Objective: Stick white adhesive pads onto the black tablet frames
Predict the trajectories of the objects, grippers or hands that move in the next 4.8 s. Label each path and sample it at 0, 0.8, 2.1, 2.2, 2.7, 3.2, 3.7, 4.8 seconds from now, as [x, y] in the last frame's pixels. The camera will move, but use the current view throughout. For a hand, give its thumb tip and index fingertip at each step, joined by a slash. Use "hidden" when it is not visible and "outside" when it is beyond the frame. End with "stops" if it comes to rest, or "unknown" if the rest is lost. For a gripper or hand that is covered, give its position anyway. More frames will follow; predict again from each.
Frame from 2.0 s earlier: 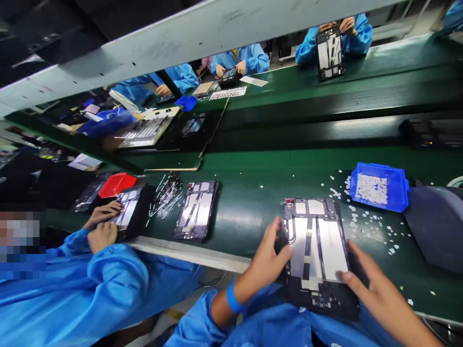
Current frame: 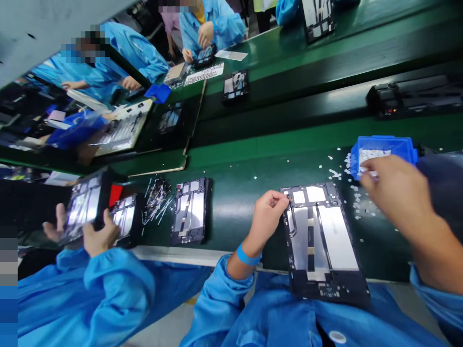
left hand: [287, 199]/[287, 200] [282, 202]/[282, 203] [273, 200]/[278, 196] [275, 200]/[280, 194] [276, 201]/[281, 193] [277, 202]/[284, 194] [279, 204]/[287, 194] [279, 185]/[276, 172]
right hand: [358, 175]/[356, 178] [367, 172]/[369, 176] [301, 189]/[306, 198] [294, 190]/[301, 199] [290, 192]/[297, 200] [292, 190]/[299, 197] [292, 190]/[299, 197] outside

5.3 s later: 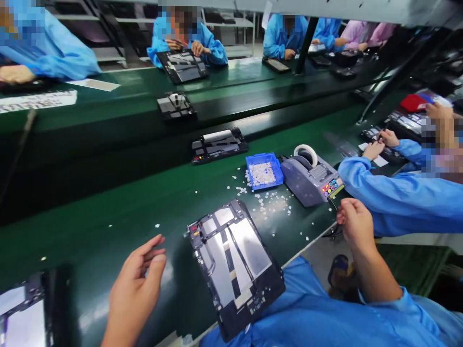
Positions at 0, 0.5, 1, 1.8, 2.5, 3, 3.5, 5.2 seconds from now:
black tablet frame: [235, 265] [235, 265] [236, 273] [237, 269] [242, 267] [243, 268] [243, 267] outside
left hand: [166, 250]/[163, 236] [177, 251]/[179, 235] [183, 242]/[186, 244] [191, 240]/[198, 241] [196, 229]/[200, 232] [196, 228]/[201, 231] [199, 231]/[197, 225] outside
right hand: [334, 200]/[333, 204] [313, 219]/[314, 221] [205, 232]/[201, 235] [220, 225]/[206, 225] stops

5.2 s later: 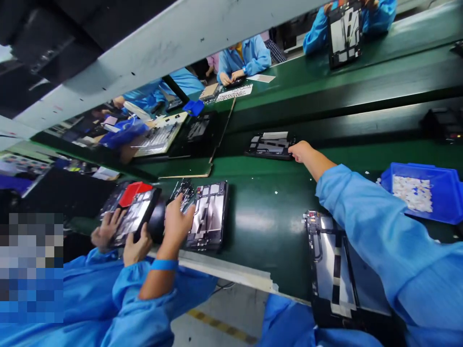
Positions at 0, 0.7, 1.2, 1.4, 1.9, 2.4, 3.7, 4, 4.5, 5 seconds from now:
black tablet frame: hidden [366, 278] [359, 279] [363, 281] [365, 284] [363, 285] [358, 278] stops
left hand: [199, 205]/[192, 195] [329, 274]/[334, 252] [307, 220]/[314, 214] [307, 219]/[315, 218] [310, 224]/[313, 223] [311, 227]/[314, 223] [309, 224]/[309, 226] [309, 228]/[314, 229] [308, 225]/[308, 225] [311, 227]/[312, 228]

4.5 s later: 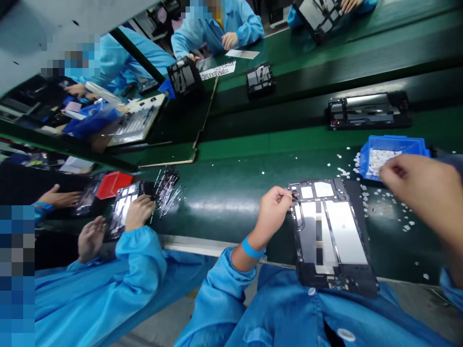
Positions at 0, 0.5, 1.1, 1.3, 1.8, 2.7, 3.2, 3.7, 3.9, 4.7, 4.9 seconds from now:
black tablet frame: [330, 234] [331, 237] [328, 235] [328, 235] [329, 235] [329, 235] [326, 233] [322, 228] [322, 228] [333, 239] [333, 239]
left hand: [290, 198]/[290, 198] [293, 199]/[294, 200] [274, 195]/[278, 192] [280, 197]/[286, 191] [284, 195]/[293, 187] [282, 195]/[293, 188] [285, 195]/[288, 182] [295, 185]/[287, 172] [298, 182]/[289, 168] [298, 187]/[296, 191] [296, 197]/[296, 201]
right hand: [376, 174]/[376, 179] [305, 195]/[304, 201] [311, 187]/[314, 193] [301, 185]/[306, 193] [304, 187]/[305, 193] [310, 197]/[296, 193] [335, 190]/[320, 181] outside outside [311, 188]/[304, 190] [323, 188]/[308, 183]

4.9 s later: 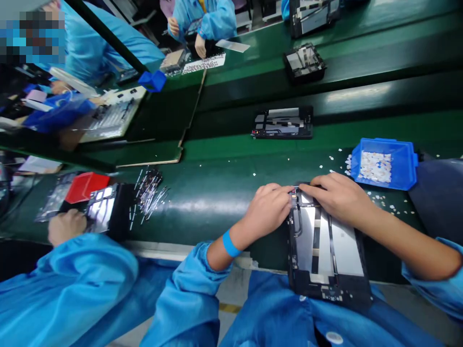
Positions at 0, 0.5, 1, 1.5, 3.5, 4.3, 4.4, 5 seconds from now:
black tablet frame: [326, 245] [327, 244] [328, 243] [331, 243] hidden [196, 209] stops
left hand: [289, 203]/[289, 207] [292, 194]/[293, 199] [297, 189]/[297, 194] [296, 189]/[296, 194] unknown
right hand: [316, 193]/[302, 188] [315, 195]/[303, 189] [316, 193]/[302, 188] [315, 193]/[303, 189] [329, 191]/[321, 180] [298, 196]/[289, 196] [294, 198]/[288, 199] [298, 202]/[296, 204]

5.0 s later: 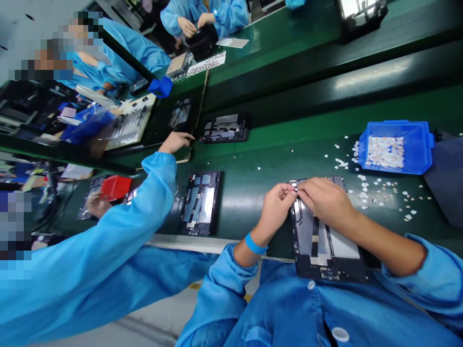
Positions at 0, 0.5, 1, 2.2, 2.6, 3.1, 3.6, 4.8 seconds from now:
left hand: [297, 193]/[295, 192] [298, 196]/[297, 197] [293, 190]/[290, 191] [293, 190]/[289, 192] [290, 194]/[291, 193] [284, 193]/[292, 184] [286, 192]/[294, 186] [279, 194]/[289, 181]
right hand: [301, 191]/[299, 194] [304, 191]/[302, 196] [380, 153]/[378, 158] [344, 175]/[340, 178] [318, 180]/[312, 183] [303, 181]/[305, 189] [302, 181]/[305, 188] outside

